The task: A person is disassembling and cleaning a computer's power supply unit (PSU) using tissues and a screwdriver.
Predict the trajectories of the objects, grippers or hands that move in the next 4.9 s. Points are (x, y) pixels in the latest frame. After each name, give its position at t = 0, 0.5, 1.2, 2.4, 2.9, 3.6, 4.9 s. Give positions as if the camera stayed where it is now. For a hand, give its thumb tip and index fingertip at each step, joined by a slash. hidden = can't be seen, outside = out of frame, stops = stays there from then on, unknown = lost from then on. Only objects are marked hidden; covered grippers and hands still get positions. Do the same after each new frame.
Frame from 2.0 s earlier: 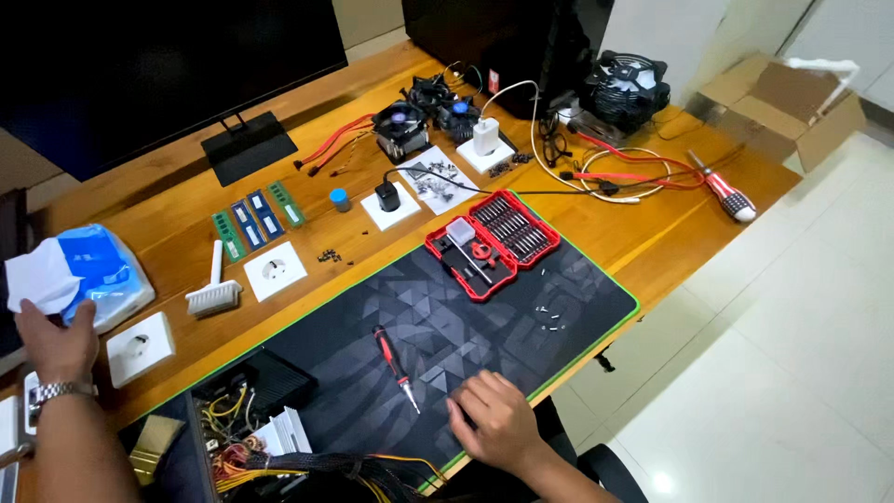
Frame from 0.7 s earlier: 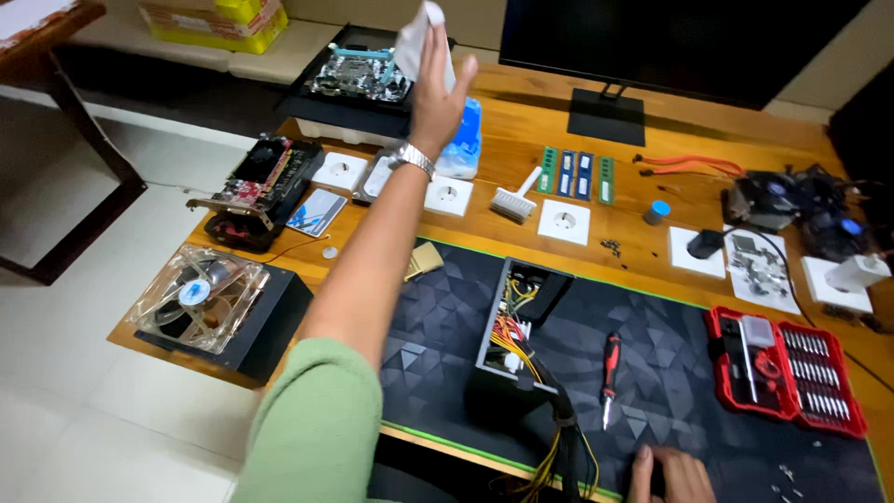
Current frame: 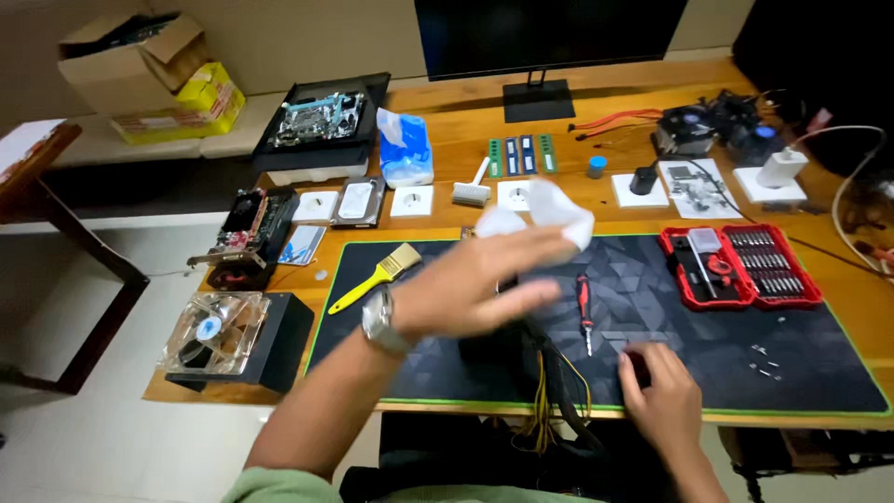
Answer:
white tissue: (545, 214) (620, 341) (507, 355) (485, 326) (567, 285) (510, 331) (513, 325)
open black power supply unit with cables: (492, 319) (492, 319) (492, 319) (485, 299) (488, 304) (491, 298) (493, 295)
left hand: (551, 294)/(578, 251) (579, 396)/(599, 328) (454, 339)/(451, 313) (470, 326)/(468, 313) (470, 329)/(468, 313) (488, 335)/(486, 318) (485, 336)/(484, 324)
right hand: (626, 358)/(625, 357) (609, 353)/(633, 314) (522, 371)/(522, 365) (501, 340)/(495, 343) (585, 305)/(589, 303) (518, 343)/(512, 335) (509, 339)/(516, 330)

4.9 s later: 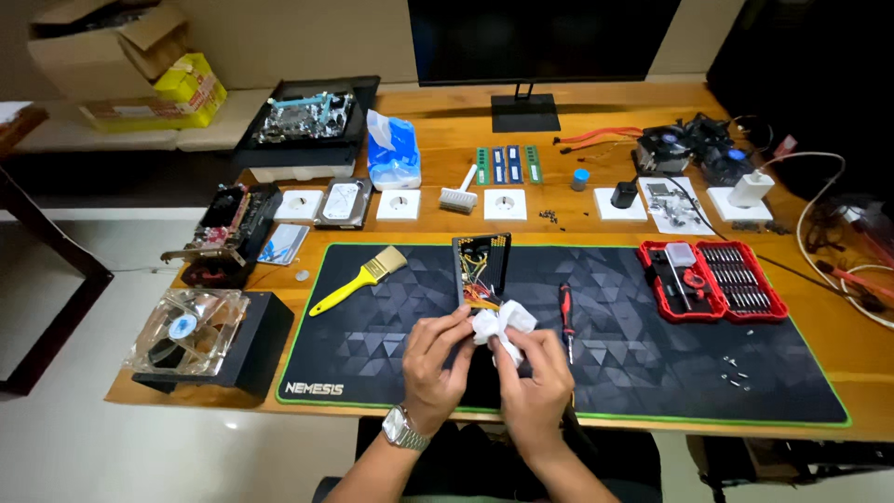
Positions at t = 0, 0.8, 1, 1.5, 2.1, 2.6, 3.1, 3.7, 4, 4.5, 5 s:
white tissue: (501, 326) (530, 321) (568, 324) (504, 326) (509, 296) (471, 312) (466, 278) (457, 291) (478, 286) (502, 333) (497, 327)
right hand: (496, 340)/(504, 331) (539, 351)/(536, 327) (564, 349)/(568, 334) (504, 348)/(501, 333) (518, 319)/(519, 310) (486, 329)/(493, 326) (487, 304)/(473, 292) (474, 307)/(476, 303) (506, 306)/(495, 298) (509, 353)/(511, 347) (505, 349)/(499, 331)

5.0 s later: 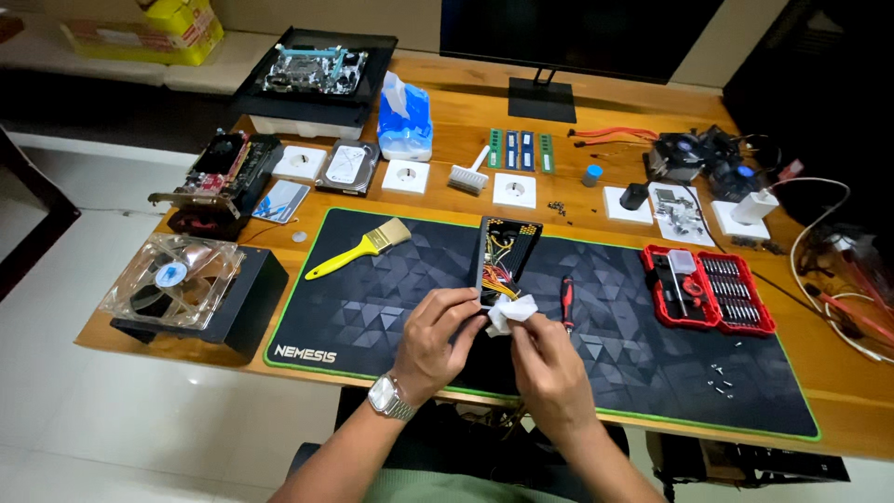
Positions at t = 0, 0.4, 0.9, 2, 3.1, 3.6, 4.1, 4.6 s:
white tissue: (510, 313) (508, 312) (573, 315) (530, 352) (510, 325) (524, 330) (589, 397) (523, 421)
open black power supply unit with cables: (503, 282) (504, 285) (505, 289) (515, 286) (506, 280) (502, 281) (513, 339) (515, 346)
left hand: (483, 321)/(480, 306) (481, 320)/(481, 308) (485, 319)/(480, 308) (497, 349)/(495, 346) (497, 334)/(483, 233) (504, 337)/(473, 229) (501, 410)/(487, 318) (508, 408)/(495, 343)
right hand: (515, 336)/(512, 317) (522, 341)/(505, 322) (585, 331)/(580, 302) (539, 364)/(534, 340) (525, 339)/(523, 333) (528, 338)/(524, 328) (587, 406)/(592, 397) (535, 424)/(532, 416)

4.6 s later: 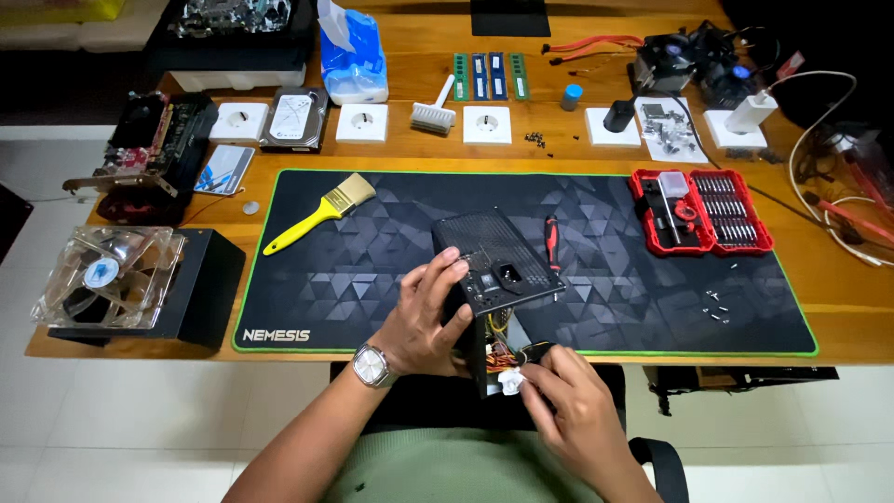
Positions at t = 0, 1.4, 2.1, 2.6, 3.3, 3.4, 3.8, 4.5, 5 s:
white tissue: (511, 380) (523, 368) (508, 376) (498, 380) (519, 372) (518, 369) (491, 378) stops
left hand: (495, 367)/(469, 309) (493, 369)/(465, 290) (492, 364)/(468, 289) (498, 364)/(470, 293) (492, 371)/(465, 286) (491, 369)/(463, 285) (482, 376)/(463, 286) (492, 371)/(468, 293) (486, 376)/(468, 284)
right hand: (524, 382)/(521, 373) (537, 380)/(530, 365) (500, 398)/(491, 364) (501, 386)/(498, 370) (532, 384)/(516, 369) (534, 377)/(532, 368) (508, 389)/(490, 376) (496, 396)/(496, 378) (492, 398)/(491, 372)

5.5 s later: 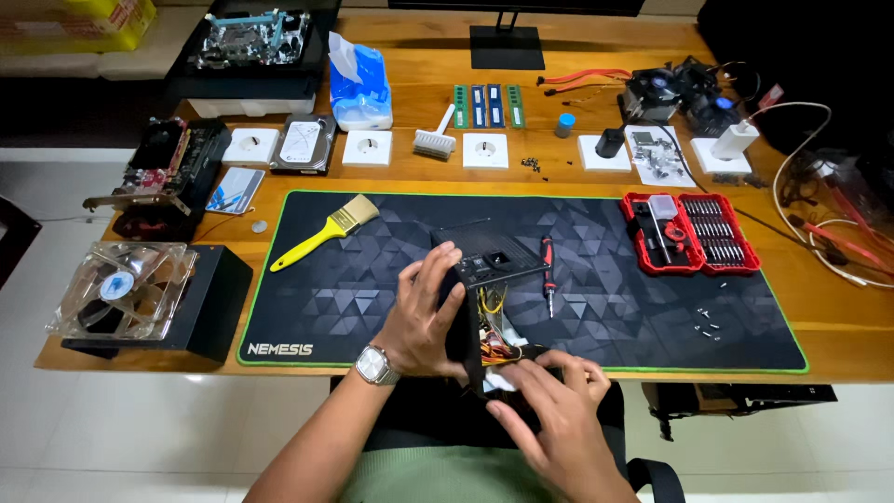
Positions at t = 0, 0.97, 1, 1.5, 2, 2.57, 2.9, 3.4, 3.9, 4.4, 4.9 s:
white tissue: (497, 380) (493, 378) (493, 377) (488, 388) (501, 374) (551, 352) (519, 357) (517, 382) (501, 372) (495, 371) (494, 368)
left hand: (489, 381)/(464, 289) (482, 382)/(461, 289) (482, 382)/(461, 289) (486, 383)/(465, 296) (482, 387)/(458, 288) (482, 375)/(445, 278) (481, 372)/(440, 273) (481, 368)/(437, 267) (475, 371)/(436, 268) (475, 372)/(443, 270) (479, 369)/(437, 261)
right hand: (493, 402)/(502, 381) (488, 415)/(491, 387) (486, 416)/(489, 386) (479, 403)/(496, 385) (525, 387)/(512, 383) (605, 368)/(600, 360) (537, 385)/(536, 374) (539, 397)/(537, 380) (519, 372)/(517, 365) (520, 373)/(508, 363) (522, 365)/(503, 364)

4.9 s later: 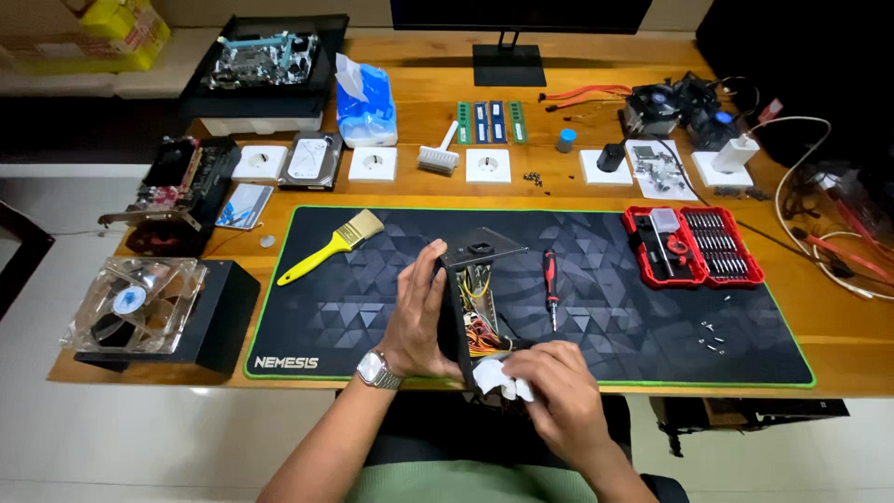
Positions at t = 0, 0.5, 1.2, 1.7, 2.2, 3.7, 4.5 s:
white tissue: (499, 379) (522, 366) (509, 384) (523, 398) (534, 384) (516, 396) (510, 394)
open black power supply unit with cables: (479, 310) (480, 309) (493, 321) (492, 327) (490, 320) (492, 322) (495, 325)
left hand: (484, 379)/(442, 273) (485, 376)/(441, 272) (496, 390)/(469, 299) (490, 392)/(469, 312) (488, 395)/(463, 302) (492, 394)/(465, 304) (496, 391)/(474, 307)
right hand: (527, 376)/(507, 374) (549, 375)/(534, 359) (538, 400)/(533, 382) (540, 406)/(516, 385) (539, 404)/(518, 378) (527, 408)/(535, 404) (504, 414)/(536, 387)

